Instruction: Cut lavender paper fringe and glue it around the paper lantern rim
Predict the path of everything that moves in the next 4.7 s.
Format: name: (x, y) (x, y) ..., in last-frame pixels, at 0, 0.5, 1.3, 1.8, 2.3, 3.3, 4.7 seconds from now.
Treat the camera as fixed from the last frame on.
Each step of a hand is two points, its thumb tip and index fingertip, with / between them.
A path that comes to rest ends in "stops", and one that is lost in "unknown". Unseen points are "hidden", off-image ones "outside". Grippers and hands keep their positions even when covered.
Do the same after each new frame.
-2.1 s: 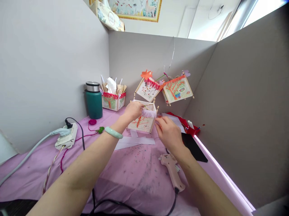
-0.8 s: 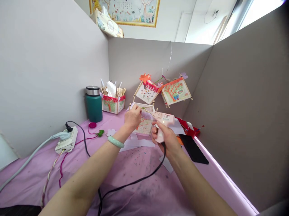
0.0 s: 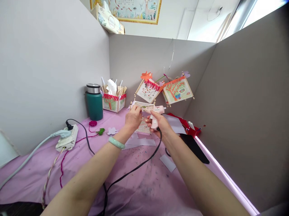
pink hot glue gun: (155, 113) (155, 113) (158, 113) (163, 115) (158, 159) (157, 161) (157, 161)
right hand: (150, 111)/(148, 117) (150, 111)/(148, 118) (151, 112)/(150, 119) (155, 117)/(156, 126) (156, 165)/(162, 159) (149, 113)/(149, 110) (151, 120)/(152, 111)

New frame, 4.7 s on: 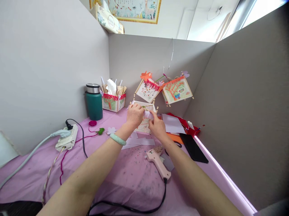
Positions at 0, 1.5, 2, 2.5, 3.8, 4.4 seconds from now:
pink hot glue gun: (156, 161) (176, 139) (158, 115) (152, 114) (151, 112) (146, 160)
lavender paper fringe strip: (147, 115) (144, 116) (142, 115) (141, 116) (140, 115) (144, 116)
left hand: (144, 112)/(145, 113) (134, 110)/(137, 106) (137, 111)/(138, 112) (136, 112)/(137, 112) stops
right hand: (151, 120)/(151, 110) (171, 149)/(167, 141) (150, 116)/(148, 119) (144, 113)/(144, 118) (142, 114)/(144, 121) (146, 165)/(153, 164)

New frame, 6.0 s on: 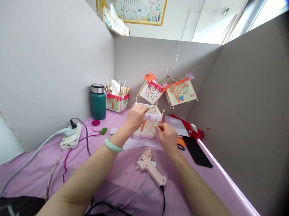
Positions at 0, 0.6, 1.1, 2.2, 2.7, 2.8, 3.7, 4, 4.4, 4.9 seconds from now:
lavender paper fringe strip: (151, 117) (152, 117) (154, 117) (158, 116) (157, 116) (158, 117) (157, 118) (153, 117) (149, 117) (149, 116)
left hand: (146, 111)/(148, 113) (145, 114)/(145, 116) (147, 113)/(148, 115) (156, 116)/(159, 113) (155, 115)/(155, 117) (156, 114)/(156, 117) (155, 112)/(156, 111) (145, 116)/(148, 115) (131, 108)/(133, 106) (135, 116)/(135, 116)
right hand: (156, 126)/(158, 129) (156, 131)/(158, 136) (156, 131)/(159, 136) (157, 131)/(159, 136) (157, 131)/(159, 136) (157, 131)/(159, 136) (157, 132)/(159, 136) (157, 132)/(159, 137) (156, 132)/(159, 137) (156, 141)/(158, 150)

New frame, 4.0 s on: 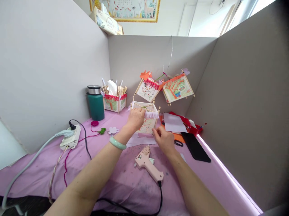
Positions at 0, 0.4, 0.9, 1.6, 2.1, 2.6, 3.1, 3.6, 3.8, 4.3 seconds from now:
pink hot glue gun: (147, 163) (147, 163) (147, 163) (163, 140) (146, 114) (143, 113) (141, 114) (142, 114) (141, 114) (145, 114)
lavender paper fringe strip: (150, 115) (145, 115) (145, 115) (144, 115) (138, 114) stops
left hand: (142, 115)/(145, 114) (126, 107)/(129, 105) (131, 115)/(131, 115) stops
right hand: (153, 129)/(156, 134) (153, 129)/(156, 134) (153, 139)/(155, 147) (157, 149)/(154, 142) (142, 111)/(138, 117) (139, 110)/(136, 118) (138, 110)/(136, 118) (138, 110)/(136, 119) (138, 111)/(136, 119) (139, 114)/(139, 121)

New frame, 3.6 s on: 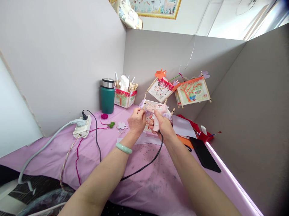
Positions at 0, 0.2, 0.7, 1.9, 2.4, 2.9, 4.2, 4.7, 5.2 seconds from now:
pink hot glue gun: (157, 113) (156, 113) (161, 113) (151, 162) stops
left hand: (144, 113)/(145, 113) (144, 113)/(145, 113) (143, 113)/(144, 113) (144, 111)/(143, 111) (144, 109)/(143, 112) (144, 109)/(143, 113) (145, 108)/(145, 106) (145, 110)/(144, 104) (143, 111)/(141, 111)
right hand: (154, 109)/(150, 117) (153, 109)/(150, 117) (156, 113)/(153, 120) (148, 108)/(147, 108) (148, 107)/(147, 109) (147, 107)/(148, 107) (148, 110)/(147, 108) stops

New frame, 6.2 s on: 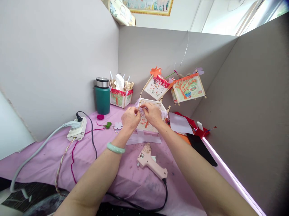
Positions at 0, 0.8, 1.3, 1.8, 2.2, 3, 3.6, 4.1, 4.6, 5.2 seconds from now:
lavender paper fringe strip: (142, 112) (144, 111) (152, 112) (156, 114) (159, 113) (147, 112) (155, 112) stops
left hand: (138, 111)/(138, 114) (142, 107)/(142, 105) (145, 103)/(147, 105) (143, 108)/(143, 110) (151, 106)/(150, 108) (166, 119)/(168, 111) (155, 120)/(157, 118) (142, 115)/(139, 114) (142, 112)/(142, 113) (142, 112)/(142, 114)
right hand: (144, 108)/(140, 108) (147, 109)/(144, 110) (163, 117)/(160, 114) (169, 129)/(166, 125) (167, 131)/(164, 128) (166, 133)/(162, 131) (164, 134)/(161, 133) (163, 135)/(159, 135) (161, 136)/(158, 135) (160, 137)/(156, 136)

